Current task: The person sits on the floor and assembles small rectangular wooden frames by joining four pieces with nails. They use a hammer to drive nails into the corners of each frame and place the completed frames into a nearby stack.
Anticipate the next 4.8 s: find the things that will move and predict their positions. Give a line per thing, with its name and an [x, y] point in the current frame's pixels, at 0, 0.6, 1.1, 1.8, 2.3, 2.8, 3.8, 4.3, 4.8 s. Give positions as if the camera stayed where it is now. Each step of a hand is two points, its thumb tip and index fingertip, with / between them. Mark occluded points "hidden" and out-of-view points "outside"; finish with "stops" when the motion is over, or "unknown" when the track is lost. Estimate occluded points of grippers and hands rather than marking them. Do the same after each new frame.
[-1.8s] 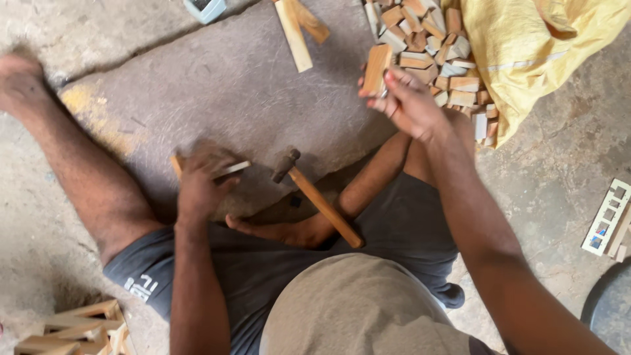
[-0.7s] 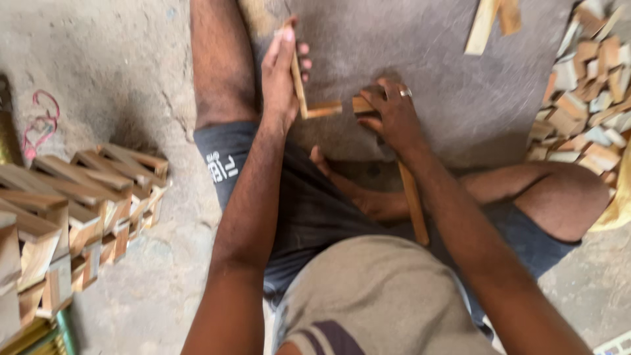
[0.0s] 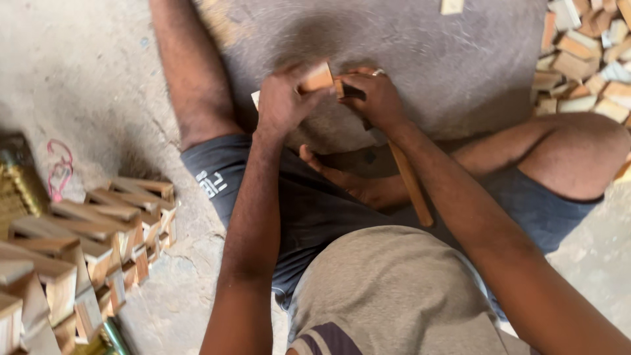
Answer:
wooden-handled hammer: [404, 170] [404, 170] [404, 170] [387, 101] [405, 154] [405, 154] [405, 154] [403, 140] [416, 121]
nailed wooden frame assembly: [294, 86] [321, 90] [324, 88] [318, 90] [333, 94] [329, 106] [329, 106] [326, 95] [332, 96]
short wooden block: [340, 89] [344, 90] [341, 89] [355, 90] [366, 91] [365, 100] [364, 93] stops
pale wooden strip: [453, 6] [453, 6] [453, 6] [453, 6] [453, 6] [495, 51] [381, 118] [350, 90] [354, 92]
left hand: [330, 89]/[321, 57] [342, 100]/[341, 73] [342, 99]/[340, 74] [343, 101]/[339, 76] [302, 110]/[296, 83] [280, 76]/[279, 60] [391, 133]/[384, 103] [359, 103]/[354, 76] [355, 102]/[355, 78]
right hand: [346, 104]/[345, 79] [339, 99]/[340, 71] [362, 118]/[380, 78] [399, 140]/[408, 127] [427, 66]/[450, 52] [486, 66]/[462, 63] [427, 147]/[436, 127] [400, 149]/[410, 121] [274, 52]/[285, 41]

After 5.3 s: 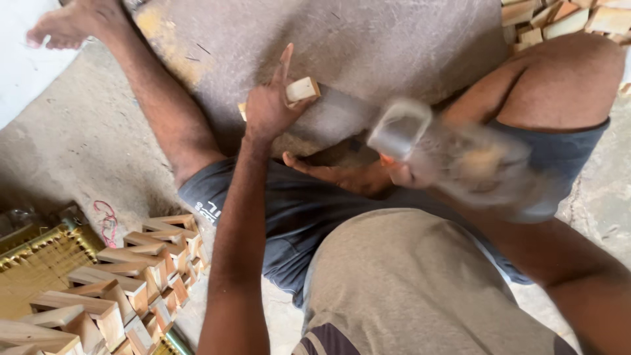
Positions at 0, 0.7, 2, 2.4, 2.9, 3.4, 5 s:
wooden-handled hammer: [434, 148] [378, 82] [343, 112] [367, 138] [391, 123] [376, 140] [376, 140]
nailed wooden frame assembly: [281, 102] [269, 105] [281, 100] [290, 99] [302, 99] [289, 136] hidden
short wooden block: [317, 88] [303, 85] hidden hidden hidden [311, 172] hidden
pale wooden strip: [293, 94] [266, 104] [286, 97] [301, 93] [313, 108] [302, 144] hidden
left hand: [312, 98]/[284, 47] [246, 112]/[227, 100] [313, 92]/[297, 73] [321, 92]/[294, 47] [298, 75]/[294, 68] [251, 145]/[245, 134] [135, 220]/[120, 221]
right hand: outside [384, 121]/[395, 121] [364, 129]/[367, 110] [372, 142]/[373, 118] [382, 130]/[394, 114] [339, 169]/[329, 142] [355, 225]/[356, 212]

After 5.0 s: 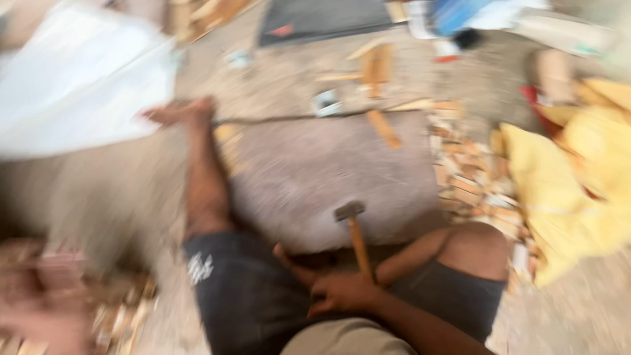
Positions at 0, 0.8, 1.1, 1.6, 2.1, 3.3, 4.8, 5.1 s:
wooden-handled hammer: [358, 242] [358, 242] [358, 242] [358, 242] [358, 242] [358, 242] [358, 242] [366, 219]
orange-brown wooden strip: [384, 129] [405, 116] [408, 121] [409, 120] [288, 196] [267, 178] [295, 190] [294, 190]
short wooden block: hidden hidden hidden hidden [468, 131] [332, 191] [317, 187] [314, 187]
left hand: [145, 223]/[132, 219] [291, 199]/[291, 189] [293, 199]/[292, 190] [298, 186]/[295, 173] [302, 189]/[304, 178] [251, 157]/[271, 149] [312, 194]/[310, 178] [311, 195]/[309, 179]
right hand: [331, 304]/[334, 295] [420, 143]/[431, 129] [428, 131]/[431, 120] [399, 142]/[404, 132] [451, 142]/[453, 143] [334, 181]/[332, 177] [312, 198]/[314, 179] [345, 200]/[360, 188]

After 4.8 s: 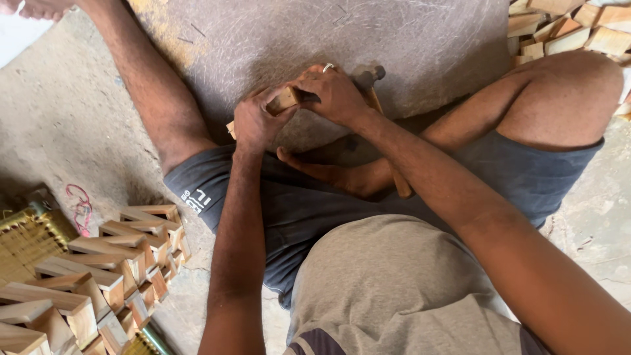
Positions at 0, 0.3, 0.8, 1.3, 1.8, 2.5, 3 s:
wooden-handled hammer: [379, 118] [379, 123] [396, 155] [380, 146] [379, 154] stops
orange-brown wooden strip: [271, 107] [270, 107] [267, 109] [265, 88] [285, 100] [280, 107] [220, 108]
short wooden block: [299, 96] [295, 96] [295, 97] [226, 56] [250, 87] [238, 96] [256, 129]
short wooden block: hidden hidden hidden hidden outside [443, 38] [286, 104]
left hand: [295, 109]/[285, 84] [295, 109]/[284, 86] [295, 109]/[282, 86] [232, 72]/[228, 75] [248, 76]/[227, 70] [292, 107]/[292, 87] [192, 84]/[192, 62]
right hand: [298, 114]/[292, 85] [343, 110]/[362, 82] [362, 159]/[369, 147] [400, 147]/[404, 129] outside [456, 38]/[457, 9] [290, 125]/[277, 99]

